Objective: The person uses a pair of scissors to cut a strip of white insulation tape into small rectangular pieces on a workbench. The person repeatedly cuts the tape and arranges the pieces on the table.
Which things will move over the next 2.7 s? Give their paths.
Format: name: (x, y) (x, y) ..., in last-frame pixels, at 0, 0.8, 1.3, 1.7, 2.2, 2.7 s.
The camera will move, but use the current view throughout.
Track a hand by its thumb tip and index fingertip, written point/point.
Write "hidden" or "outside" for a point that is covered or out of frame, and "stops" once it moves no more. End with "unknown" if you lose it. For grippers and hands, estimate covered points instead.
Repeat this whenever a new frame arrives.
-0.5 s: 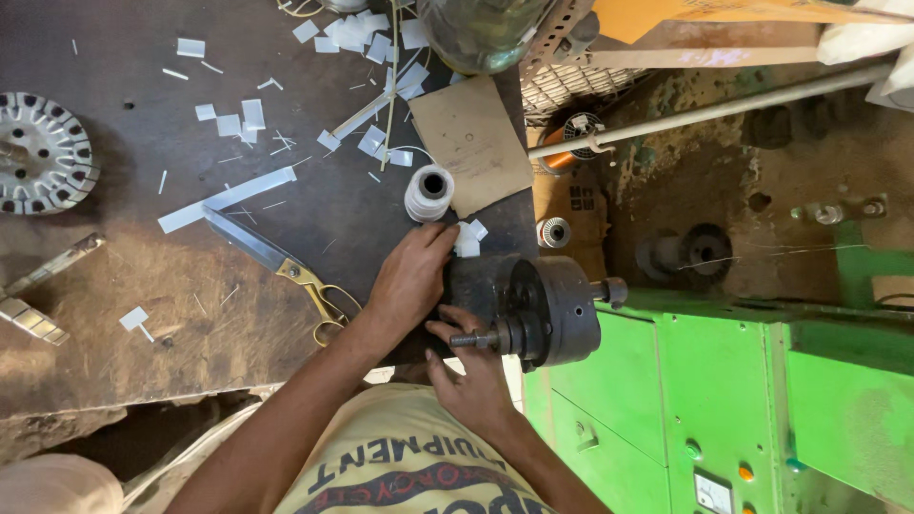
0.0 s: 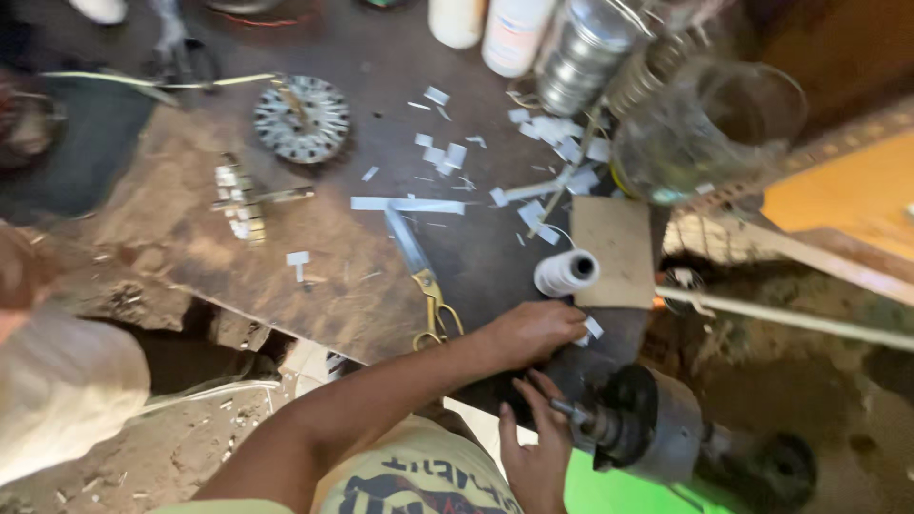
brownish slotted metal stator: (240, 200) (244, 199) (461, 192) (534, 197) (516, 196) (534, 219)
stator with white insulated slots: (301, 120) (301, 120) (301, 120) (318, 127) (496, 137) (502, 157)
gold-handled scissors: (424, 278) (424, 278) (424, 278) (424, 278) (424, 278) (440, 307)
left hand: (556, 344)/(575, 335) (252, 328)/(238, 304) (309, 234)/(294, 201) (352, 104)/(337, 67) (510, 151)/(527, 112) (470, 205)/(471, 156)
right hand: (506, 407)/(518, 382) (311, 219)/(289, 184) (493, 219)/(500, 206) (568, 216)/(564, 213) (523, 217)/(518, 213) (445, 346)/(479, 311)

